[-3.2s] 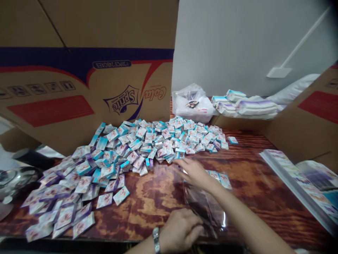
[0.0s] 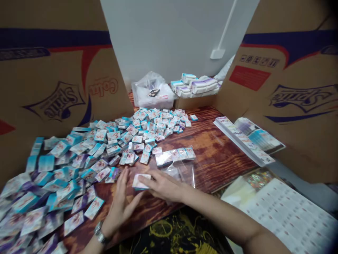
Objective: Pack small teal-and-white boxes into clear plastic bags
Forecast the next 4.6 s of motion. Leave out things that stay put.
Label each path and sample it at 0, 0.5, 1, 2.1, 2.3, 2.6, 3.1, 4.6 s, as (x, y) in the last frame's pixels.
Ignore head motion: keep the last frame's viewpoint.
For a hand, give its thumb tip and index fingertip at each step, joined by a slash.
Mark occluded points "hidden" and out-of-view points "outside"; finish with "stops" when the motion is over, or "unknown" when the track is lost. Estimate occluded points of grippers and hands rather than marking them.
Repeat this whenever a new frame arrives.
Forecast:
stack of small teal-and-white boxes: (142, 182) (190, 192) (193, 163) (196, 163) stops
stack of small purple-and-white boxes: hidden hidden hidden (120, 189) (121, 185) (120, 189) (121, 187) (129, 199)
left hand: (139, 192)/(132, 174) (167, 185)/(174, 174) (164, 189)/(177, 173) (121, 188)/(115, 179) (119, 191)/(117, 182) (113, 193)/(118, 184) (116, 193)/(116, 185) (130, 208)/(121, 193)
right hand: (157, 190)/(146, 175) (198, 203)/(190, 184) (192, 171)/(194, 159) (128, 180)/(122, 167) (125, 192)/(118, 172) (122, 195)/(117, 178) (123, 185)/(119, 171) (135, 203)/(125, 189)

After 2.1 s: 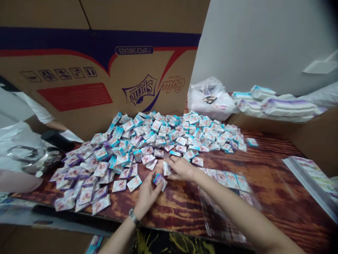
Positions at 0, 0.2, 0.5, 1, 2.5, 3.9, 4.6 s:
stack of small purple-and-white boxes: (161, 181) (163, 179) (160, 181) (162, 180) (166, 196) (233, 208) (235, 203)
left hand: (161, 181)/(157, 170) (159, 183)/(158, 173) (155, 182)/(157, 175) (157, 183)/(155, 175) (163, 204)/(160, 186) (210, 209)/(227, 200) (208, 209)/(228, 200)
right hand: (168, 177)/(165, 162) (165, 187)/(163, 165) (159, 188)/(159, 169) (165, 180)/(164, 165) (169, 203)/(163, 184) (236, 211)/(237, 212) (229, 220)/(220, 206)

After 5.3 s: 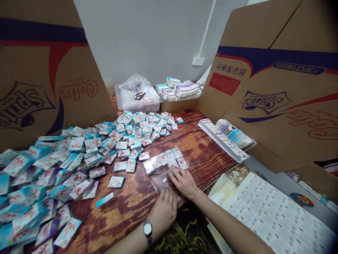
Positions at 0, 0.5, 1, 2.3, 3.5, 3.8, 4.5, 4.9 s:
stack of small teal-and-white boxes: (116, 182) (116, 182) (116, 182) (102, 205) (179, 192) (168, 177) (169, 169) (169, 171)
left hand: (177, 208)/(176, 194) (178, 207)/(176, 195) (108, 202)/(110, 187) (88, 204)/(103, 198) (166, 201)/(167, 189) (158, 194)/(162, 177) (153, 203)/(162, 180) (145, 189)/(148, 177)
right hand: (175, 179)/(168, 171) (176, 175)/(171, 170) (131, 178)/(128, 176) (110, 203)/(93, 202) (184, 200)/(182, 184) (171, 189)/(163, 182) (168, 180)/(164, 174) (163, 181)/(163, 181)

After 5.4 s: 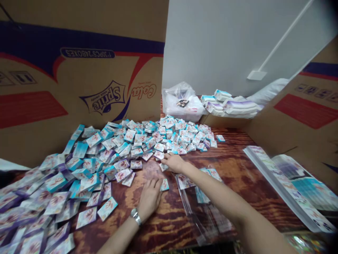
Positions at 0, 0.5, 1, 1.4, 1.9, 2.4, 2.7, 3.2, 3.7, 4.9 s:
stack of small teal-and-white boxes: (164, 185) (162, 189) (158, 189) (153, 188) (155, 207) (156, 213) (180, 233) (206, 223) (198, 200) (196, 196)
left hand: (160, 190)/(163, 180) (158, 194)/(162, 183) (153, 194)/(156, 180) (147, 199)/(147, 178) (152, 215)/(152, 195) (155, 220)/(154, 199) (175, 243)/(174, 211) (197, 230)/(198, 211) (193, 230)/(198, 212) (192, 227)/(199, 210)
right hand: (167, 169)/(164, 164) (166, 171)/(162, 164) (179, 169)/(171, 163) (159, 195)/(148, 182) (158, 219)/(150, 190) (161, 222)/(153, 195) (188, 253)/(178, 221) (210, 225)/(210, 217) (205, 205)/(206, 207) (213, 220)/(202, 210)

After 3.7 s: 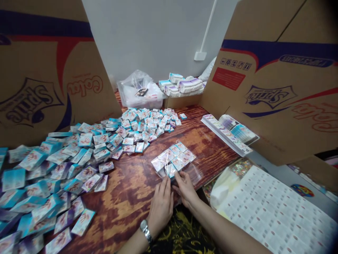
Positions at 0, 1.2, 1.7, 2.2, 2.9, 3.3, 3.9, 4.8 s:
stack of small purple-and-white boxes: hidden hidden hidden hidden (114, 187) (111, 191) (117, 184) (131, 200)
left hand: (170, 194)/(171, 179) (168, 192)/(171, 177) (168, 192)/(171, 177) (153, 196)/(156, 182) (110, 200)/(109, 187) (116, 196)/(91, 187) (103, 200)/(93, 183) (131, 210)/(122, 194)
right hand: (176, 172)/(179, 173) (185, 180)/(177, 177) (188, 173)/(182, 171) unknown

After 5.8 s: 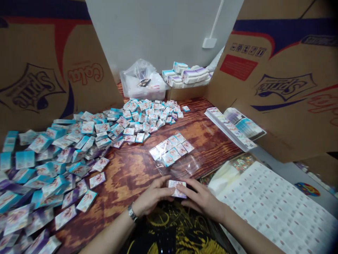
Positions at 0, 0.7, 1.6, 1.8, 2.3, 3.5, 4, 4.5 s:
stack of small purple-and-white boxes: (177, 188) (174, 174) (168, 169) (168, 169) (164, 171) (164, 173) (164, 173) (161, 173)
left hand: (175, 189)/(176, 176) (169, 187)/(169, 179) (167, 183)/(162, 176) (168, 185)/(164, 176) (165, 186)/(160, 177) (162, 180)/(162, 169) (159, 184)/(153, 168) (157, 183)/(156, 171)
right hand: (185, 200)/(177, 186) (179, 181)/(174, 170) (172, 176)/(170, 165) (170, 177)/(169, 166) (174, 179)/(166, 171) (175, 178)/(170, 172) (163, 180)/(164, 171) (162, 182)/(161, 172)

